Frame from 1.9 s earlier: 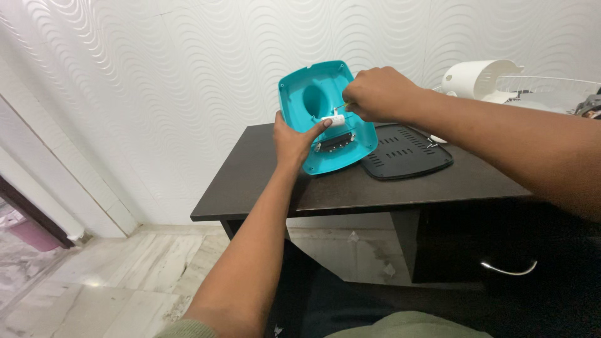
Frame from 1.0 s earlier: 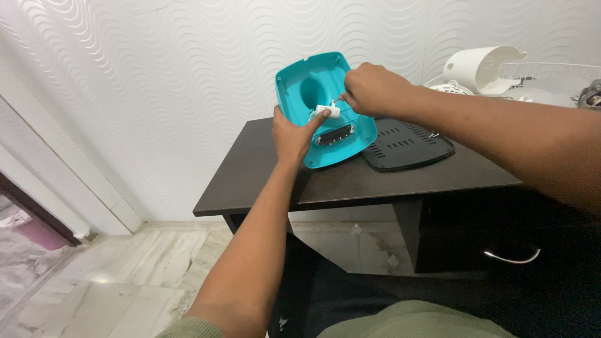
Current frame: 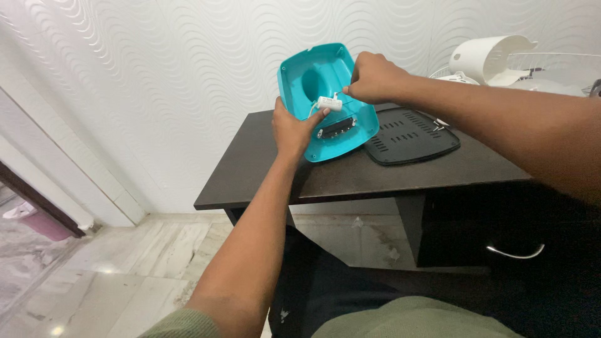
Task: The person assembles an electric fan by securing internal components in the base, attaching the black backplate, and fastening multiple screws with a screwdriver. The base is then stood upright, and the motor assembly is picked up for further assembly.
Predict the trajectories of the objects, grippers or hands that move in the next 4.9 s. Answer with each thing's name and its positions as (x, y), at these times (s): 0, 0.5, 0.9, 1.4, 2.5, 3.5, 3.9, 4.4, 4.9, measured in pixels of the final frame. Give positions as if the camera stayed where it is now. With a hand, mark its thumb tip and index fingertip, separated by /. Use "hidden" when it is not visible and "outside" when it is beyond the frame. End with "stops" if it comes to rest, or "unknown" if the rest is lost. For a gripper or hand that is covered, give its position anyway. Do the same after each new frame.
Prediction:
yellow-handled screwdriver: (343, 92) (354, 85) (345, 91) (344, 91) (334, 101) (366, 78) (366, 85) (354, 89) (348, 88)
white capacitor with wires: (330, 103) (324, 98) (330, 102) (332, 103) (334, 103) (324, 86) stops
left hand: (328, 111)/(296, 102) (321, 106)/(296, 104) (329, 114)/(297, 105) (329, 115)/(299, 103) (332, 116)/(302, 104) (326, 108)/(305, 103) (319, 105)/(305, 101) (308, 101)/(308, 101) (303, 101)/(305, 103)
right hand: (347, 94)/(358, 89) (357, 95)/(359, 83) (355, 100)/(367, 94) (350, 92)/(361, 95) (344, 113)/(322, 96) (370, 91)/(365, 76) (367, 94)/(362, 84) (361, 96)/(370, 91) (355, 87)/(364, 86)

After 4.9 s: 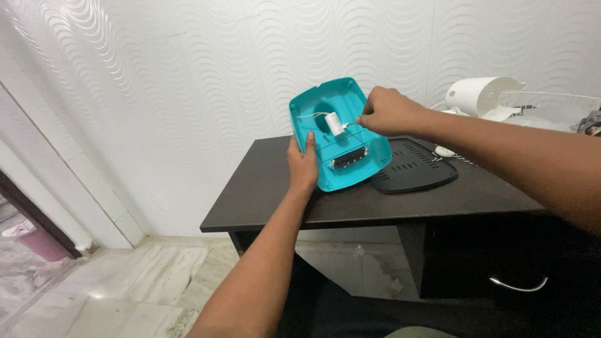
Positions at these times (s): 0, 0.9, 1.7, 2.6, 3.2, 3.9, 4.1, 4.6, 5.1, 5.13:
teal fan base: (339, 134) (324, 130) stops
yellow-handled screwdriver: (353, 123) (428, 184) (458, 154) (466, 152) (462, 166) (461, 167) (460, 165) (465, 167) stops
left hand: (311, 133)/(312, 134) (284, 131)/(285, 136) (306, 142)/(284, 120) (417, 159)/(420, 151) (410, 159)/(409, 155) (399, 146)/(411, 141) (396, 145)/(409, 144) (433, 157)/(435, 152) (434, 167)/(437, 163) (434, 167)/(438, 163)
right hand: (360, 123)/(368, 122) (417, 196)/(419, 183) (438, 163)/(437, 161) (450, 167)/(449, 160) (449, 175)/(450, 168) (450, 177)/(452, 172) (451, 178)/(454, 171) (457, 168)/(459, 156) stops

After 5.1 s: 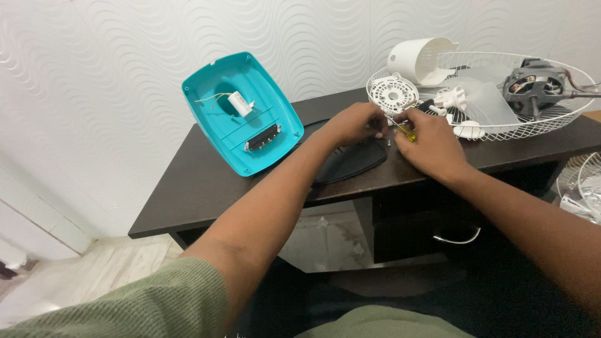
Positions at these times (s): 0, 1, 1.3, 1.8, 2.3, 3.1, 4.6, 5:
black vented backplate: (350, 159) (350, 159) (350, 159) (350, 159) (350, 159) (350, 159) (237, 88) (317, 68)
yellow-handled screwdriver: (405, 131) (404, 131) (402, 128) (406, 118) (395, 126) (385, 180) (322, 98) (370, 104)
small silver screw: hidden hidden (381, 134) hidden hidden (389, 143) stops
left hand: (378, 134)/(381, 129) (363, 134)/(361, 129) (377, 134)/(380, 114) (374, 130)/(376, 115) (369, 129)/(369, 117) (238, 131)/(193, 124) (210, 113)/(214, 111) (227, 133)/(213, 120)
right hand: (397, 133)/(398, 122) (394, 134)/(397, 121) (386, 137)/(388, 126) (402, 128)/(405, 125) (410, 138)/(401, 130) (373, 198)/(371, 174) (303, 109)/(303, 108) (353, 103)/(352, 102)

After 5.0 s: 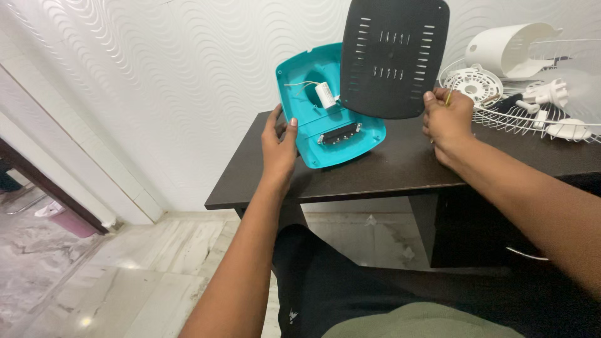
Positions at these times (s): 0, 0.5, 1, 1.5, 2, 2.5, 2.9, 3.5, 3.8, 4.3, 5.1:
teal fan base: (329, 107) (329, 107) (329, 107) (329, 107) (345, 160) (346, 162) (294, 122) (395, 145) (369, 165) (357, 165) (292, 105)
black vented backplate: (393, 56) (355, 82) (369, 59) (349, 74) (345, 94) (341, 97) (340, 102) (338, 107) (337, 108) (343, 104) (341, 103)
yellow-handled screwdriver: (447, 97) (443, 72) outside (428, 147) (427, 160) (422, 163) (424, 161) (428, 164) stops
left hand: (294, 120)/(280, 107) (275, 89)/(257, 74) (327, 80)/(323, 73) (300, 88)/(288, 72) (307, 116)/(286, 97) (313, 118)/(288, 98) (313, 123)/(285, 95) (317, 112)/(313, 119) (318, 111)/(319, 130) (332, 124)/(321, 123) (344, 138)/(322, 119)
right hand: (426, 95)/(425, 94) (419, 76)/(414, 76) (399, 7)/(413, 3) (394, 90)/(393, 92) (389, 106)/(387, 109) (387, 109)/(385, 110) (383, 116)/(391, 98) (380, 115)/(387, 120) (379, 115)/(388, 123) (385, 115)/(382, 119) (380, 124)/(380, 113)

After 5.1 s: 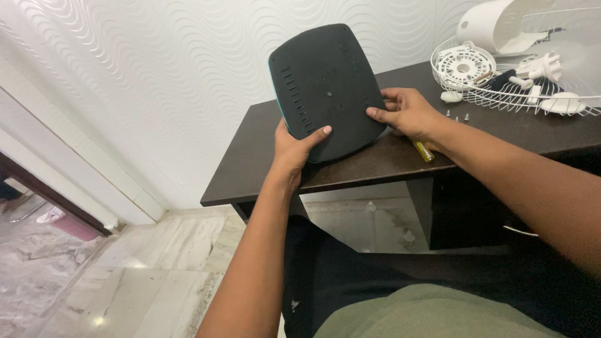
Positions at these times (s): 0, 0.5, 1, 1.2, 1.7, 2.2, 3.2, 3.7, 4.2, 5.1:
teal fan base: (278, 99) (316, 40) (317, 43) (312, 45) (300, 38) (261, 59) (278, 79) (276, 85) (292, 90) (289, 94)
black vented backplate: (328, 93) (337, 94) (336, 96) (331, 96) (325, 90) (314, 87) (328, 87) (325, 86) (336, 83) (330, 78)
yellow-handled screwdriver: (424, 150) (429, 122) (434, 111) (425, 115) (417, 128) (413, 150) (410, 132) (409, 122) (409, 122) hidden
small silver screw: (457, 119) (457, 119) (457, 119) (457, 119) (457, 119) (457, 119) hidden hidden hidden (368, 126)
left hand: (331, 129)/(309, 111) (319, 90)/(305, 76) (314, 87)/(300, 76) (307, 82)/(297, 73) (297, 69)/(293, 80) (283, 64)/(282, 84) (327, 121)/(314, 111) (325, 118)/(311, 109) (336, 115)/(320, 109) (320, 105)/(316, 106)
right hand: (369, 112)/(369, 101) (375, 75)/(378, 50) (368, 69)/(367, 36) (362, 71)/(363, 39) (376, 58)/(399, 19) (381, 119)/(382, 94) (375, 109)/(382, 90) (440, 101)/(438, 89) (456, 128)/(458, 120) (374, 125)/(368, 120)

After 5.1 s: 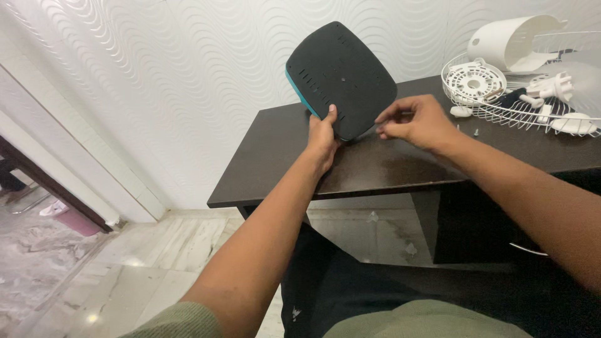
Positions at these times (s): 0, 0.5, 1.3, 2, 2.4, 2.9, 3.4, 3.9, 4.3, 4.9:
teal fan base: (300, 94) (300, 92) (313, 89) (314, 89) (314, 89) stops
black vented backplate: (342, 81) (341, 78) (355, 79) stops
yellow-handled screwdriver: hidden hidden hidden hidden hidden hidden (405, 124) (396, 125) (393, 126) (390, 129)
small silver screw: (378, 129) (367, 126) (366, 129) (364, 133) (362, 133) (359, 136) (360, 129) stops
left hand: (332, 106)/(326, 108) (333, 102)/(328, 103) (350, 105)/(332, 94) (351, 106)/(337, 101) (352, 107)/(336, 100) (352, 106)/(337, 102) (349, 104)/(332, 100) stops
right hand: (384, 127)/(378, 123) (368, 127)/(360, 124) (369, 130)/(364, 124) (367, 134)/(365, 131) (367, 134)/(367, 128) (362, 136)/(368, 125) (415, 134)/(423, 128) (396, 131)/(391, 119) (394, 133)/(389, 120) (388, 140)/(396, 125)

